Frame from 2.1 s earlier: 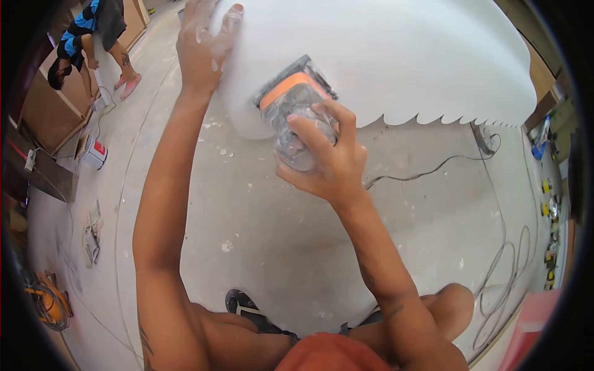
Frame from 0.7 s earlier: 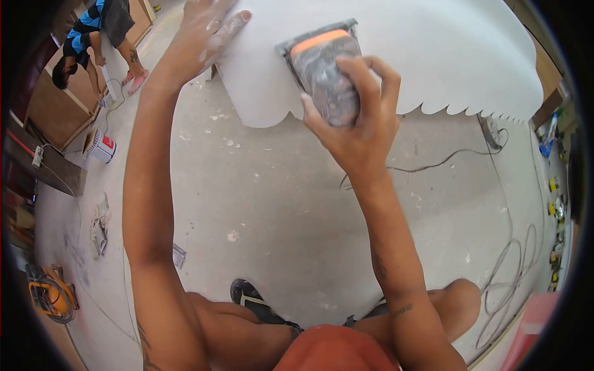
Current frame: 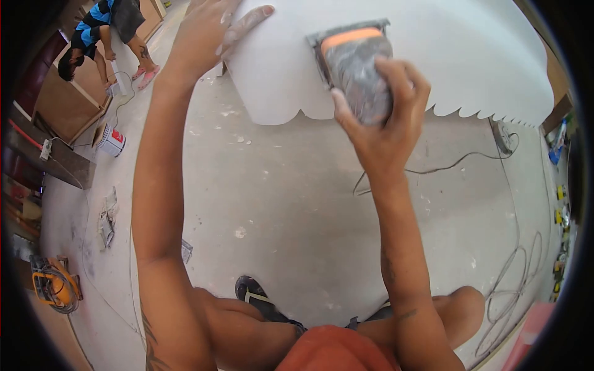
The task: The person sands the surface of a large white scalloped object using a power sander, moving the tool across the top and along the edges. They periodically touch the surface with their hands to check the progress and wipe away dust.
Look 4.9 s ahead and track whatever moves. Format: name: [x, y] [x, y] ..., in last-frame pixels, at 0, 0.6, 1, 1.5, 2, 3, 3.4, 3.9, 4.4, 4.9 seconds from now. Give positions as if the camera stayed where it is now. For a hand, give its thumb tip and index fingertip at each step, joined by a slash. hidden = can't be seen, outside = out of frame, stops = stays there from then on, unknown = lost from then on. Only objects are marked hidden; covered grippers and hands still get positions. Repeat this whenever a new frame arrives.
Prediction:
orange and gray power sander: [355, 70] [382, 34] [394, 55] [412, 20] [395, 11] outside [313, 5] outside [352, 5] [413, 15]
left hand: [271, 19]/outside [278, 15]/outside [304, 49]/outside [320, 57]/[321, 8] [267, 14]/outside [221, 15]/outside [221, 16]/outside [229, 13]/outside [251, 17]/outside [310, 42]/outside
right hand: [341, 93]/[377, 59] [369, 51]/[415, 12] [379, 66]/[428, 37] [403, 18]/outside [378, 16]/outside outside [302, 4]/outside outside outside [413, 2]/outside

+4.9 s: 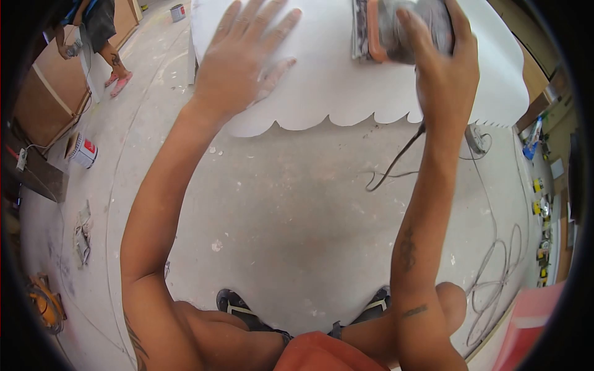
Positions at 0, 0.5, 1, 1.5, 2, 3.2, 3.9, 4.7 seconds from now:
orange and gray power sander: [399, 30] [408, 31] [419, 73] [389, 78] [329, 7] outside outside outside
left hand: [290, 53]/[309, 9] [246, 26]/[271, 1] [264, 23]/[282, 3] [262, 23]/[268, 6] [219, 8]/[223, 0] [189, 7]/outside [189, 9]/outside [180, 10]/outside
right hand: [402, 17]/outside outside [415, 7]/outside [382, 66]/[423, 46] outside outside outside outside

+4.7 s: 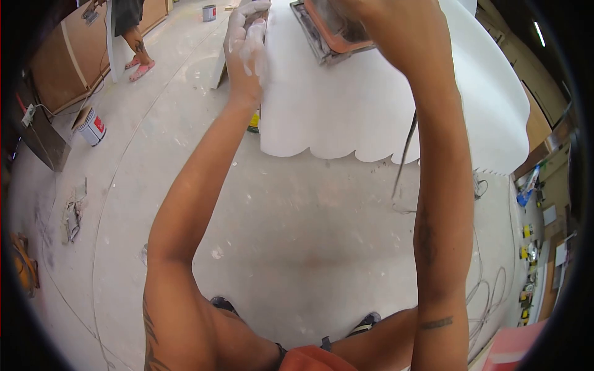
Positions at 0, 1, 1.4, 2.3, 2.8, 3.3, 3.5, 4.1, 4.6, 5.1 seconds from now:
orange and gray power sander: [334, 24] [340, 15] [328, 26] [425, 85] [436, 112] [406, 148] [411, 128] [376, 126] [378, 121] [355, 132]
left hand: [259, 22]/[270, 7] [256, 22]/[269, 7] [248, 20]/[266, 6] [323, 48]/[335, 19] [333, 72]/[356, 57] [340, 84]/[366, 42] [338, 67]/[355, 43] [316, 50]/[334, 45] [312, 50]/[329, 39] [308, 50]/[330, 42]
right hand: outside outside outside [427, 84]/[457, 61] [432, 110]/[460, 94] [393, 158]/[422, 152] [397, 139]/[426, 128] [352, 146]/[383, 124] [353, 142]/[386, 117] [329, 155]/[346, 138]

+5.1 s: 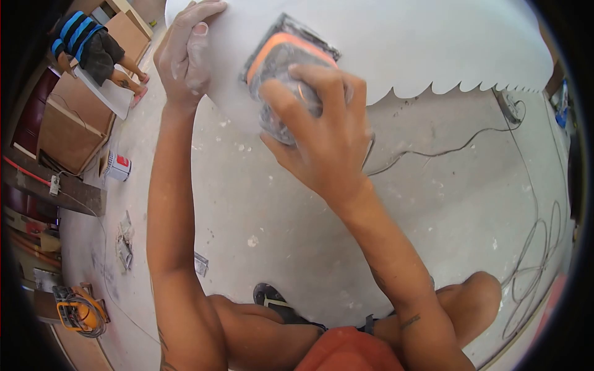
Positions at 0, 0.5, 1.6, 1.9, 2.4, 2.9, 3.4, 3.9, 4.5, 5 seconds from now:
orange and gray power sander: [288, 79] [295, 99] [269, 53] [266, 20] [348, 109] [436, 34] [385, 94] [378, 102] [379, 102] [374, 91]
left hand: [196, 27]/[220, 3] [192, 31]/[217, 3] [178, 31]/[191, 2] [190, 24]/outside [280, 31]/outside [313, 48]/outside [244, 27]/outside [222, 24]/outside [214, 26]/[229, 1] [217, 26]/[231, 2]
right hand: [277, 117]/[267, 92] [291, 140]/[273, 122] [280, 95]/[254, 55] [281, 59]/[258, 13] [343, 135]/[355, 121] [431, 45]/[457, 33] [376, 110]/[394, 104] [372, 115]/[386, 110] [370, 111]/[386, 107] [365, 110]/[374, 104]

